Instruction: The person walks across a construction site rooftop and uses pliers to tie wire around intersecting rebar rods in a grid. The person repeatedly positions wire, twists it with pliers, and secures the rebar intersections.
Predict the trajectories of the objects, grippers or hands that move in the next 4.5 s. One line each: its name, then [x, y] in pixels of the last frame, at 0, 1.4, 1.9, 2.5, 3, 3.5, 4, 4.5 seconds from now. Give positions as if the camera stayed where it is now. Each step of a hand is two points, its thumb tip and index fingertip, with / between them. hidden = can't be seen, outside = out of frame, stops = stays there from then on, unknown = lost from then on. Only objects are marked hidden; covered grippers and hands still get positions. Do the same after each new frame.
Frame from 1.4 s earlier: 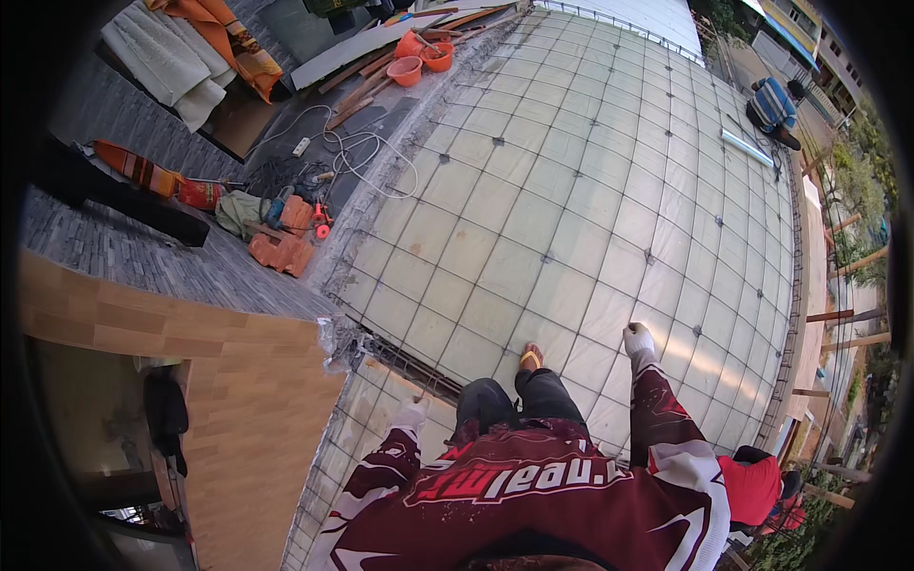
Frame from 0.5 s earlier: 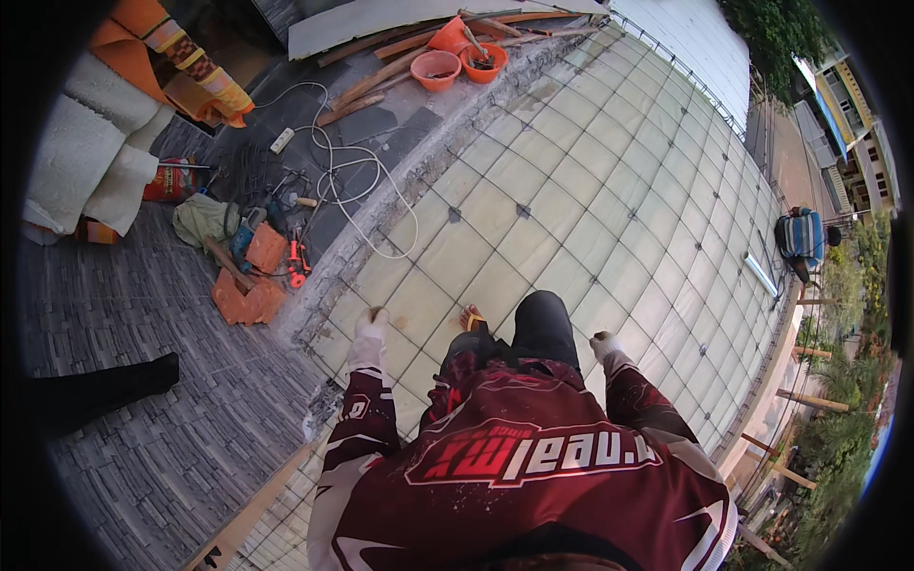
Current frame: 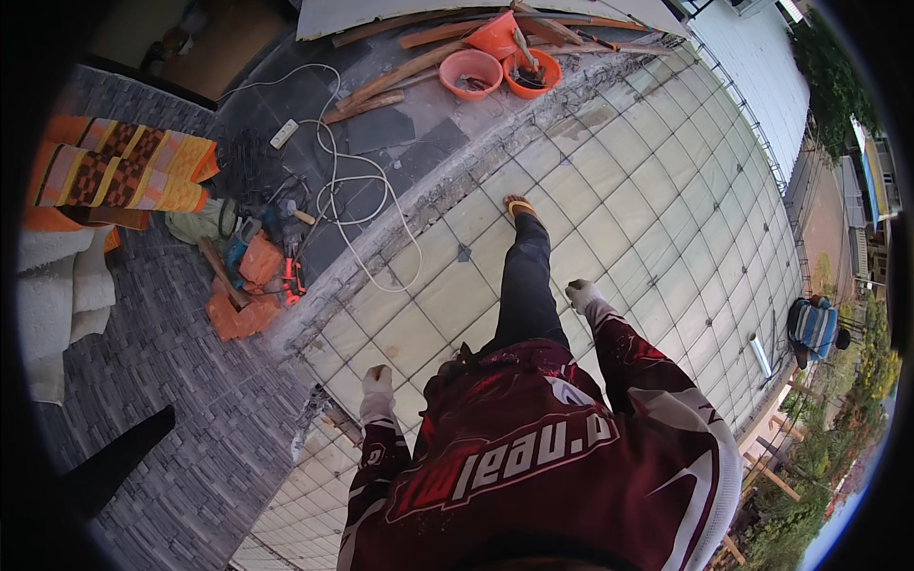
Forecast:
red-handled pliers: [477, 81] [477, 75] [432, 277] [509, 523] [489, 556] [472, 537] [471, 568] [480, 508]
left hand: [384, 368]/[383, 367] [547, 335]/[545, 342] [495, 342]/[492, 342] [507, 519]/[503, 511] [494, 559]/[487, 557] [481, 535]/[475, 534] outside/[475, 569] [475, 504]/[478, 501]
right hand: [565, 289]/[567, 285] [483, 88]/[487, 86] [469, 268]/[444, 271] [500, 484]/[480, 493] [440, 536]/[441, 531] [424, 547]/[418, 541] [361, 479]/[355, 467] [353, 431]/[346, 427]

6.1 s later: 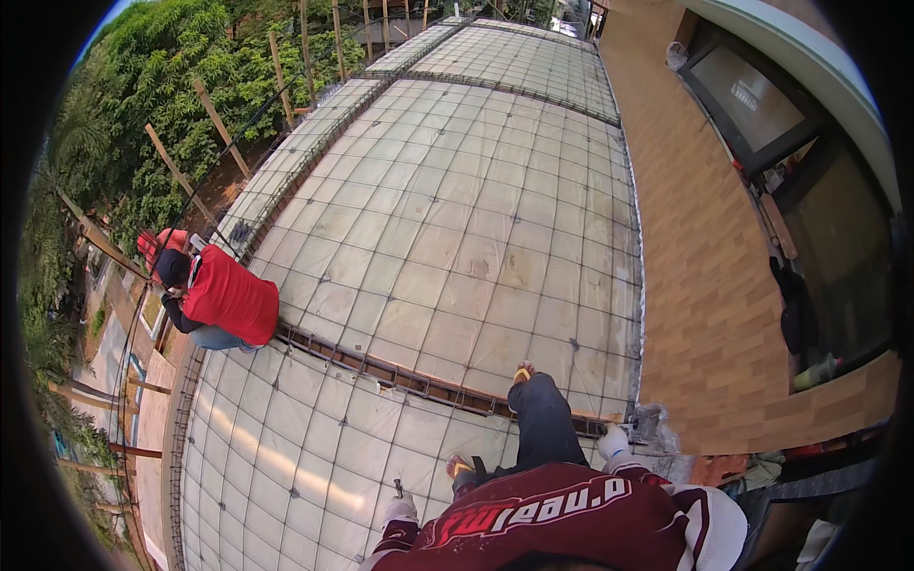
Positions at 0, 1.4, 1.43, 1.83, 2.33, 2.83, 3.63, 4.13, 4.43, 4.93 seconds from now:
red-handled pliers: [398, 491] [398, 206] [398, 195] [425, 114] [426, 109] [428, 73] [447, 46] [457, 31] [462, 25] [465, 23]
thin tie wire: hidden [565, 197] [561, 195] [529, 123] [499, 67] [507, 78] [507, 45] [512, 40] stops
left hand: [408, 496]/[403, 501] [404, 211]/[396, 218] [402, 199]/[395, 204] [428, 114]/[420, 119] [431, 107]/[424, 115] [430, 71]/[425, 76] [451, 45]/[447, 49] [454, 44]/[450, 47] [461, 24]/[460, 26] [465, 22]/[463, 23]
right hand: [604, 436]/[605, 427] [563, 203]/[564, 205] [563, 202]/[564, 203] [525, 170]/[530, 175] [504, 68]/[503, 70] [513, 77]/[513, 80] [510, 46]/[511, 48] [511, 40]/[513, 42] stops

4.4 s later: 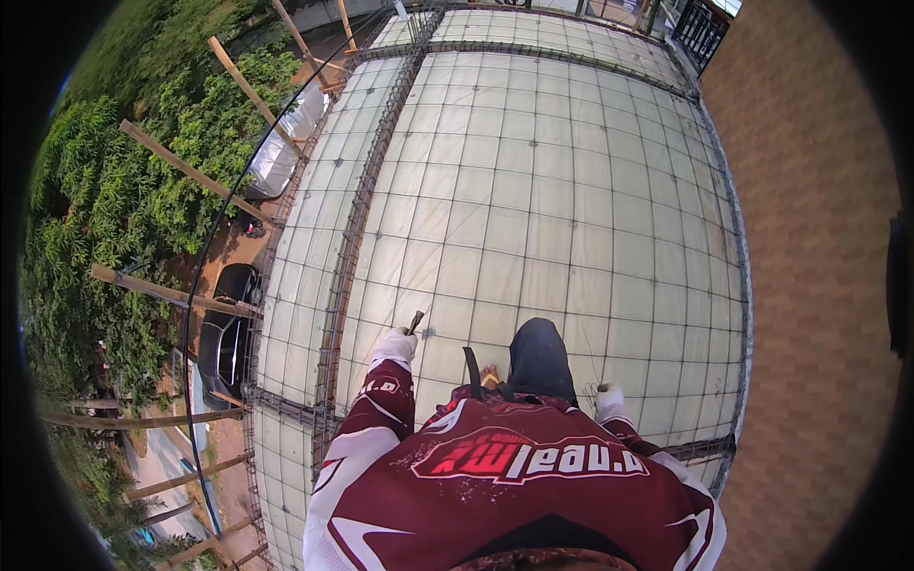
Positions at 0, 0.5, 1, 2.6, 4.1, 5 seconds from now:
red-handled pliers: [413, 325] [419, 243] [429, 173] [439, 31] outside outside
thin tie wire: [593, 377] [591, 264] [537, 94] [519, 5] outside outside
left hand: [412, 338]/[409, 338] [418, 254]/[411, 256] [434, 177]/[425, 187] [443, 32]/[441, 35] outside outside
right hand: [599, 395]/[597, 390] [596, 277]/[597, 276] [551, 99]/[549, 100] [522, 3]/[522, 5] outside outside

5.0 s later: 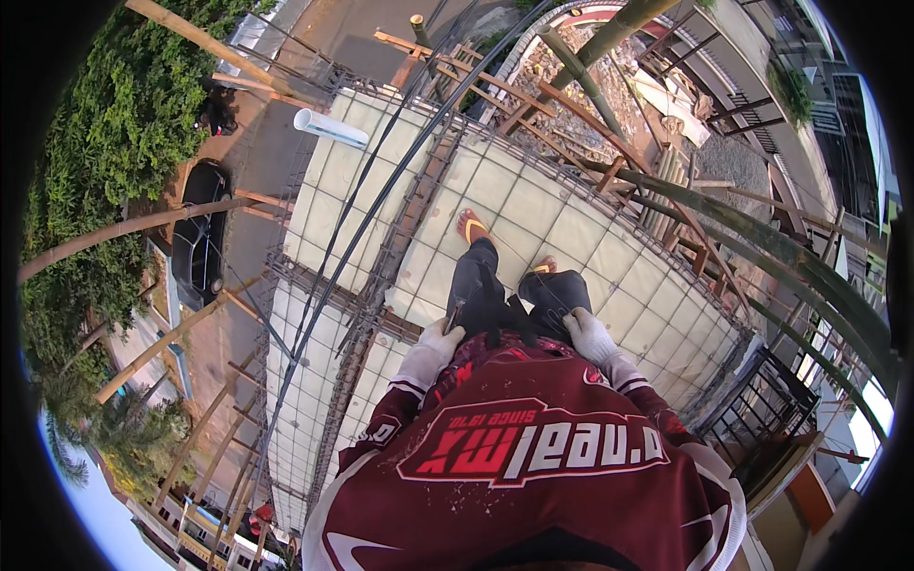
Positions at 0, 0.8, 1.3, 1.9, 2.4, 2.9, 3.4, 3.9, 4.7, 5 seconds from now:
red-handled pliers: [451, 320] [428, 331] [446, 294] [460, 184] [439, 140] [411, 162] [398, 176] [386, 203] [413, 171] [432, 176]
thin tie wire: [540, 303] [525, 248] [508, 189] [467, 181] [473, 180] [466, 193] [462, 154] [396, 188] [461, 112] [467, 114]
left hand: [462, 329]/[455, 323] [446, 332]/[445, 336] [461, 283]/[460, 291] [464, 182]/[458, 179] [447, 134]/[443, 135] [414, 152]/[411, 154] [398, 164]/[396, 166] [388, 192]/[387, 193] [417, 160]/[410, 158] [434, 175]/[419, 169]
right hand: [565, 319]/[571, 320] [544, 245]/[547, 256] [519, 188]/[524, 188] [485, 172]/[483, 171] [484, 176]/[479, 165] [492, 180]/[480, 178] [472, 155]/[462, 148] [406, 192]/[401, 175] [468, 107]/[469, 103] [479, 112]/[480, 108]

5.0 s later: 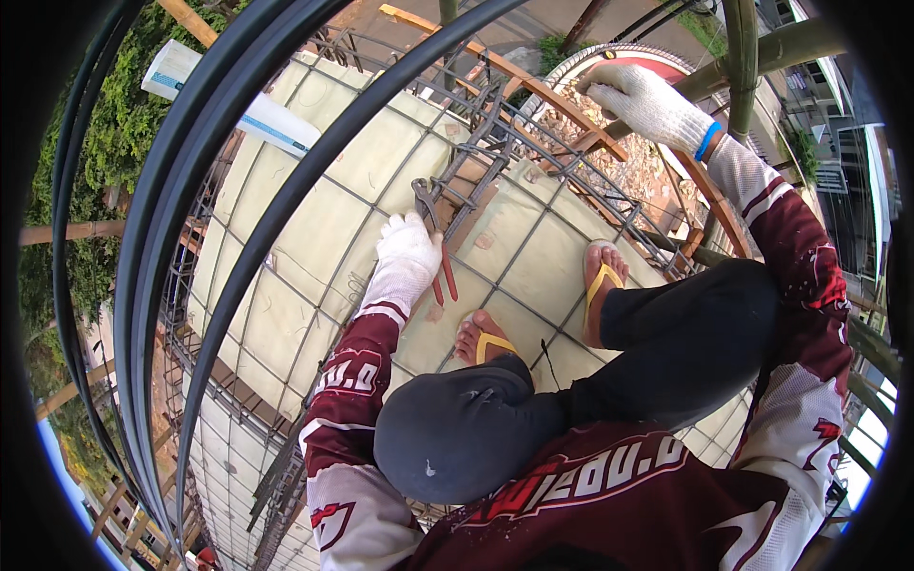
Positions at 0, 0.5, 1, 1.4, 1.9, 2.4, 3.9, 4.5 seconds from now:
thin tie wire: [554, 94] [507, 124] [444, 173] [450, 120] [458, 108] [440, 130] [434, 151] [441, 124]
left hand: [437, 238]/[407, 221] [430, 123]/[441, 119] [338, 114]/[345, 111] [342, 118]/[346, 118] [364, 66]/[363, 70] [344, 84]/[339, 86] [321, 80]/[326, 83] [300, 87]/[311, 87]
right hand: [592, 90]/[586, 87] [563, 120]/[551, 112] [526, 192]/[521, 195] [535, 132]/[525, 131] [535, 131]/[522, 135] [535, 153]/[519, 164] [527, 187]/[509, 202] [540, 129]/[525, 143]

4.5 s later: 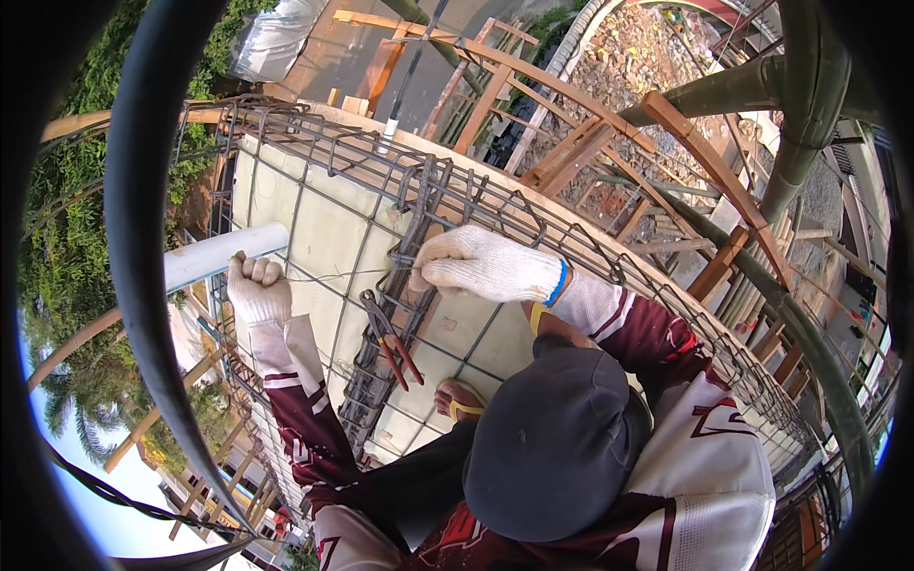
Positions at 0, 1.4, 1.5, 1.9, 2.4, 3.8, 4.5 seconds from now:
thin tie wire: [347, 274] [341, 104] [348, 94] [424, 113] [418, 113] [413, 83] [372, 114]
left hand: [230, 249]/[238, 247] [267, 107]/[279, 102] [280, 99]/[289, 95] [378, 90]/[378, 85] [366, 95]/[371, 91] [392, 124]/[385, 127] [378, 141]/[369, 138]
right hand: [436, 280]/[430, 286] [387, 109]/[376, 90] [405, 94]/[390, 77] [463, 132]/[450, 126] [487, 148]/[482, 138] [459, 48]/[457, 48] [432, 97]/[436, 91]

